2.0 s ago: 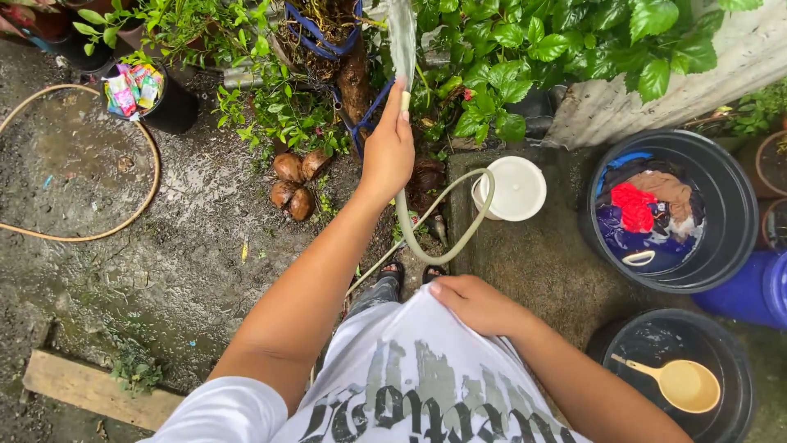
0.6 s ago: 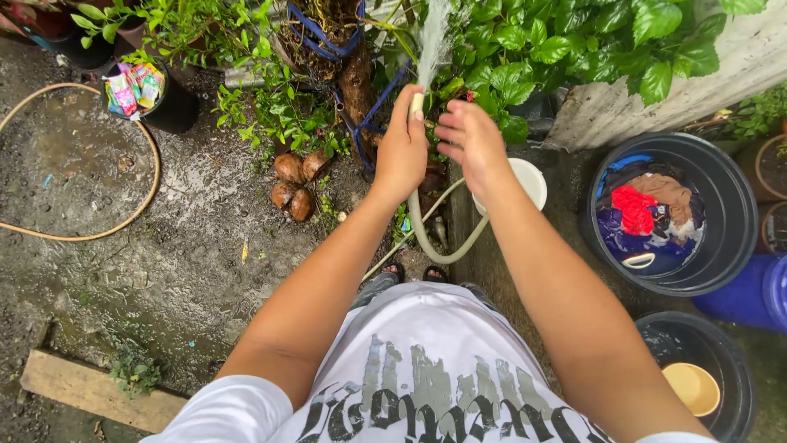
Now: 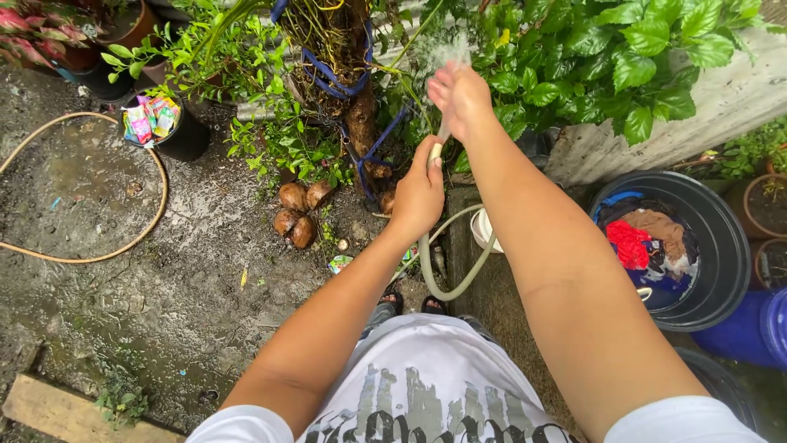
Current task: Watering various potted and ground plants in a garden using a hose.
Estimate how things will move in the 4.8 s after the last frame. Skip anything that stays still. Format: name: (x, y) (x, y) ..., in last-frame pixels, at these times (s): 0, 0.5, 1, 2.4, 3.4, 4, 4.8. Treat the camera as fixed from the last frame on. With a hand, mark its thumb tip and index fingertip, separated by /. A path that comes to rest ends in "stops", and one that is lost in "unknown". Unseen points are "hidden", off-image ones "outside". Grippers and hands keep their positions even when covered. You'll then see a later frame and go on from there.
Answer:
pale garden hose: (425, 256) (424, 257) (430, 257) (458, 280) (450, 244) (415, 163) (391, 7)
left hand: (438, 162)/(438, 141) (431, 163)/(431, 142) (438, 165)/(436, 143) (457, 140)/(458, 118) (443, 138)/(443, 121) (392, 143)/(374, 119) (288, 145)/(287, 128)
right hand: (454, 70)/(447, 62) (515, 43)/(508, 26) (488, 192)/(493, 187) (444, 204)/(432, 215) (445, 204)/(445, 198) (420, 187)/(417, 150) (400, 17)/outside

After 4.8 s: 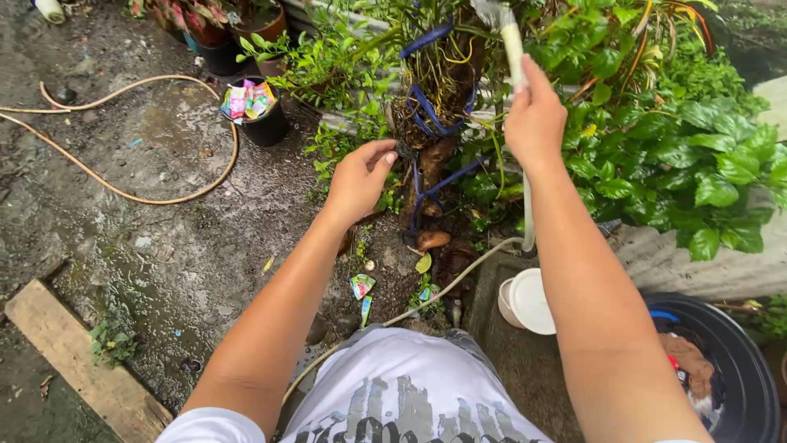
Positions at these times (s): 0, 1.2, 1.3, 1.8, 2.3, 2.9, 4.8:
pale garden hose: (516, 76) (512, 69) (510, 79) (515, 108) (523, 93) (535, 90) (501, 66)
left hand: (393, 157)/(394, 143) (437, 124)/(443, 113) (449, 101)/(452, 87) (484, 22)/(497, 28) (453, 106)/(470, 64) (475, 3)/(476, 15) (431, 64)/(436, 69)
right hand: (521, 86)/(527, 54) (519, 89)/(521, 56) (517, 102)/(518, 69) (519, 131)/(521, 95) (530, 117)/(531, 83) (542, 123)/(545, 79) (507, 69)/(500, 55)

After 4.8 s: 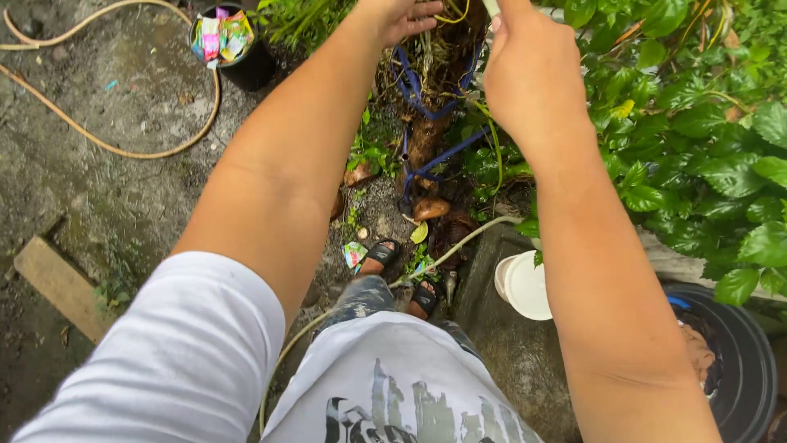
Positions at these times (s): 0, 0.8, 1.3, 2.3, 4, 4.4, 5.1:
pale garden hose: (492, 10) outside outside outside (679, 55) outside outside
left hand: outside outside outside outside outside outside/(724, 27) (734, 74)/(769, 28)
right hand: (499, 16)/outside outside outside outside (684, 90)/(706, 50) outside (779, 153)/outside

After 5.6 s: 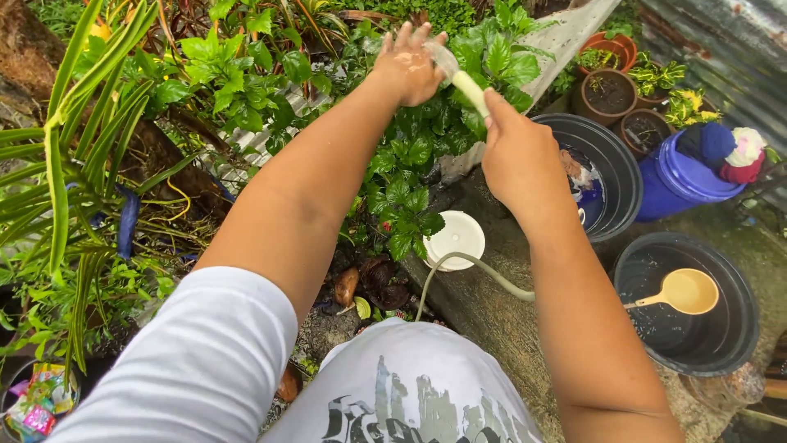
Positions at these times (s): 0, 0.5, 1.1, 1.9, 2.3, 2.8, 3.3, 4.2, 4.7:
pale garden hose: (473, 95) (512, 103) (426, 140) (342, 125) (318, 124) (321, 120) (326, 123) (417, 210) (411, 213)
left hand: (442, 69)/(442, 30) (487, 84)/(485, 43) (436, 98)/(434, 60) (344, 93)/(332, 66) (309, 67)/(294, 44) (316, 84)/(301, 56) (346, 116)/(343, 101) (349, 113)/(353, 108) (345, 115)/(353, 110)
right hand: (487, 122)/(484, 94) (521, 135)/(520, 105) (448, 160)/(442, 132) (361, 147)/(353, 118) (337, 148)/(326, 117) (331, 143)/(314, 96) (323, 129)/(316, 88) (381, 128)/(384, 110) (369, 119)/(373, 102)

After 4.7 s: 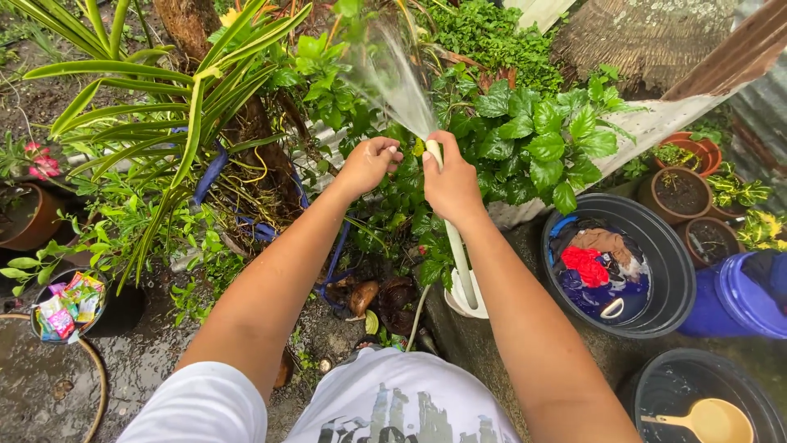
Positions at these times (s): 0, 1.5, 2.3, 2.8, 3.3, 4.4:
pale garden hose: (456, 244) (458, 243) (481, 236) (484, 239) (478, 238) (473, 246)
left hand: (393, 148)/(398, 145) (390, 151)/(397, 146) (390, 153)/(397, 150) (388, 158)/(394, 153) (387, 161)/(393, 156) (385, 165)/(392, 161)
right hand: (427, 155)/(432, 140) (429, 148)/(434, 132) (466, 142)/(474, 126) (469, 150)/(475, 138) (459, 150)/(465, 135) (448, 159)/(451, 149)

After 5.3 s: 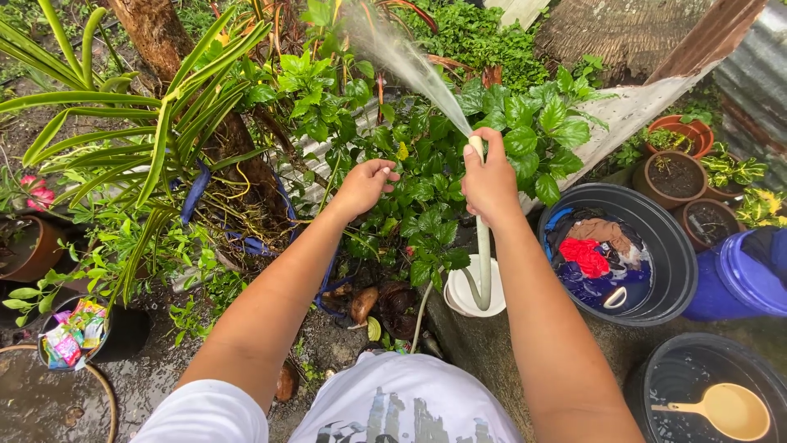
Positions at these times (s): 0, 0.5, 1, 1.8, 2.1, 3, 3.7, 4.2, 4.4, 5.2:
pale garden hose: (483, 241) (475, 247) (474, 246) (454, 256) (439, 262) (382, 192) (449, 265) (471, 252) (462, 260) (448, 269)
left hand: (387, 169)/(394, 165) (403, 155)/(409, 147) (401, 166)/(408, 159) (399, 174)/(408, 165) (383, 158)/(380, 140) (362, 175)/(348, 157) (387, 179)/(377, 151) (387, 183)/(377, 157) (387, 180)/(376, 153) (386, 172)/(368, 142)
right hand: (467, 148)/(471, 137) (453, 159)/(456, 150) (452, 161)/(457, 152) (421, 171)/(426, 156) (396, 176)/(402, 155) (375, 198)/(377, 180) (410, 183)/(417, 165) (448, 160)/(455, 145) (424, 175)/(429, 157) (402, 190)/(406, 171)

